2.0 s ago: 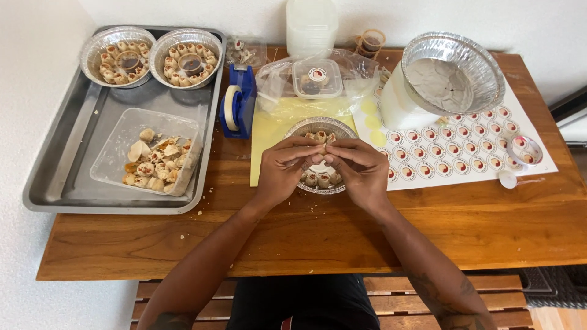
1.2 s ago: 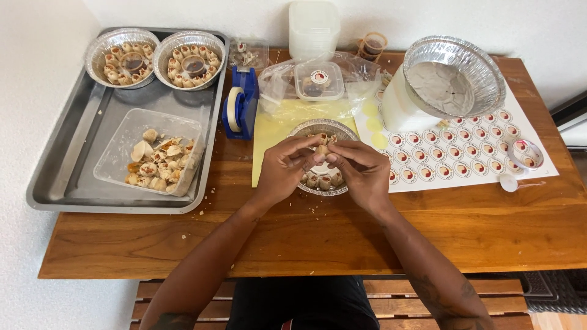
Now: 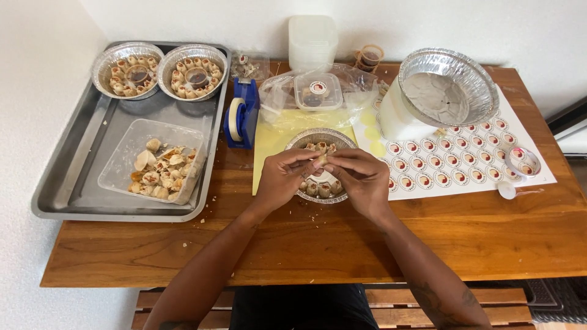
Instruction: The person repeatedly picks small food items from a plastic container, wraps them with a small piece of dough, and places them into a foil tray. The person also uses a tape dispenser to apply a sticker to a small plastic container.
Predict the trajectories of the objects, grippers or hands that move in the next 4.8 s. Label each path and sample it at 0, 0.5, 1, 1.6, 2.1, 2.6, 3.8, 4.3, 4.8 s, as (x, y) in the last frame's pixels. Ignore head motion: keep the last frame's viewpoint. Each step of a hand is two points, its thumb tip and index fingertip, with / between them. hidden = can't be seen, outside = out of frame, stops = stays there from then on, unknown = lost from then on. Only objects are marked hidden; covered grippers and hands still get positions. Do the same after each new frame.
small dumpling: (321, 160) (322, 162) (321, 164) (319, 165) (324, 166) (323, 177) (338, 158) stops
left hand: (319, 164)/(321, 152) (319, 166)/(320, 153) (319, 166)/(319, 154) (321, 168)/(321, 151) (321, 168)/(318, 145) (322, 178)/(322, 149) (295, 149)/(301, 139) (299, 152)/(303, 142) (287, 151)/(290, 135)
right hand: (322, 167)/(326, 156) (322, 165)/(327, 154) (324, 166)/(327, 158) (324, 166)/(328, 155) (327, 169)/(326, 156) (323, 183)/(322, 170) (354, 157)/(340, 154) (332, 166)/(333, 168) (343, 149)/(339, 143)

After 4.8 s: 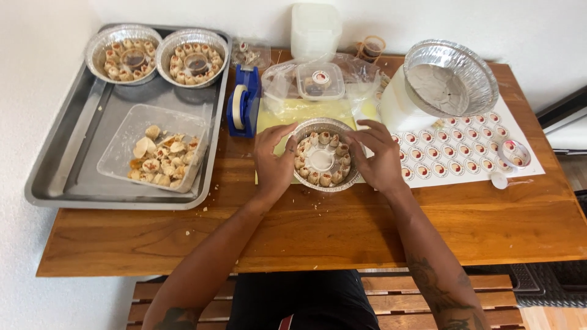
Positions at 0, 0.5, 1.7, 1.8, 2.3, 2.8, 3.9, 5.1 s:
small lidded sauce cup: (372, 46) (372, 46) (331, 59) (323, 89) (340, 146) (333, 156) (325, 159) (283, 136)
left hand: (293, 140)/(297, 124) (307, 157)/(308, 133) (293, 143)/(290, 119) (291, 140)/(287, 117) (302, 137)/(308, 121) (321, 147)/(324, 119) (323, 151)/(324, 141) (281, 126)/(278, 121)
right hand: (348, 139)/(345, 133) (329, 94)/(327, 82) (318, 74)/(342, 32) (313, 105)/(332, 60) (325, 162)/(343, 126) (326, 171)/(337, 135) (344, 152)/(342, 150) (255, 43)/(258, 44)

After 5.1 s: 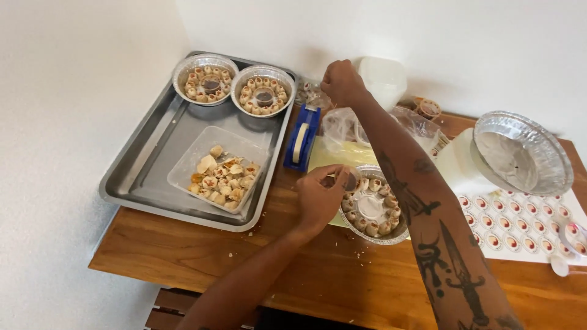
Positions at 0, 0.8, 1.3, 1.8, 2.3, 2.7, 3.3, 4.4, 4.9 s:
round foil tray of dumplings: (374, 204) (374, 204) (374, 204) (377, 206) (390, 249) (398, 224) stops
small lidded sauce cup: (347, 181) (347, 182) (341, 170) (337, 172) (348, 184) (376, 178) stops
blue tape dispenser: (302, 138) (302, 138) (302, 138) (302, 138) (302, 138) (302, 138) (306, 141) (314, 217) (318, 224)
left hand: (347, 170)/(344, 165) (345, 171)/(344, 166) (335, 165)/(335, 159) (336, 169)/(334, 158) (344, 175)/(345, 169) (329, 159)/(337, 145) (319, 159)/(304, 128) (304, 176)/(318, 168) (312, 177)/(323, 195)
right hand: (324, 85)/(326, 86) (328, 84)/(318, 83) (350, 92)/(353, 102) (407, 185)/(400, 174) (405, 210)/(395, 200) (415, 197)/(415, 188) (430, 192)/(430, 184) (323, 195)/(323, 203) (314, 191)/(316, 188)

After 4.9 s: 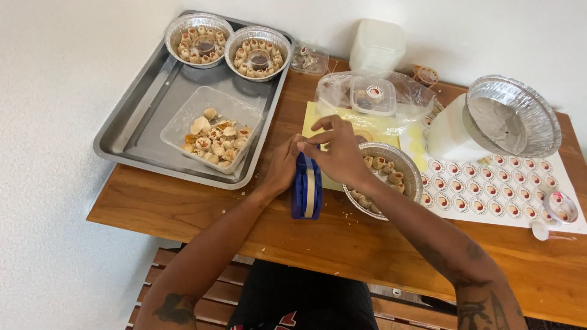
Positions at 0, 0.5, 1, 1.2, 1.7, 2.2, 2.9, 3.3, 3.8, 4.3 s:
blue tape dispenser: (307, 185) (307, 183) (307, 184) (307, 183) (307, 184) (307, 184) (307, 184) (307, 185) (312, 177) (307, 115)
left hand: (299, 133)/(310, 152) (309, 140)/(313, 149) (310, 145)/(311, 148) (311, 144)/(312, 147) (309, 143)/(312, 146) (310, 141)/(312, 144) (310, 140)/(313, 145) (310, 142)/(313, 141) (325, 219)/(339, 187) (315, 145)/(312, 104)
right hand: (301, 145)/(304, 144) (307, 136)/(305, 137) (305, 134)/(303, 135) (304, 136)/(305, 135) (307, 134)/(307, 138) (306, 132)/(305, 136) (307, 135)/(305, 137) (317, 117)/(318, 113) (431, 145)/(437, 136) (413, 159)/(429, 142)

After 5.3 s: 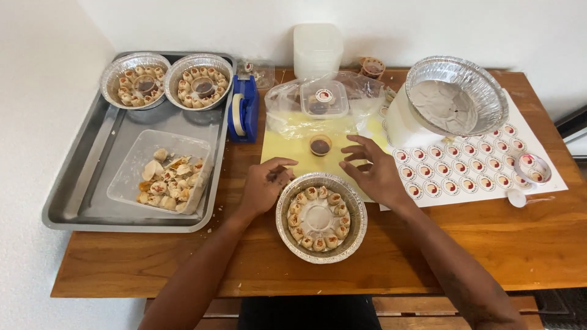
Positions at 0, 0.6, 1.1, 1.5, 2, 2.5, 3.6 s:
small lidded sauce cup: (319, 146) (321, 151) (314, 190) (308, 182) (308, 187) (306, 190) (303, 191)
left hand: (292, 170)/(298, 163) (281, 163)/(288, 151) (308, 182)/(315, 156) (303, 180)/(314, 160) (299, 178)/(311, 173) (300, 178)/(309, 174) (310, 181)/(313, 176)
right hand: (343, 165)/(349, 136) (322, 168)/(330, 112) (317, 209)/(316, 159) (322, 204)/(314, 171) (327, 191)/(311, 173) (331, 200)/(311, 179) (331, 206)/(313, 184)

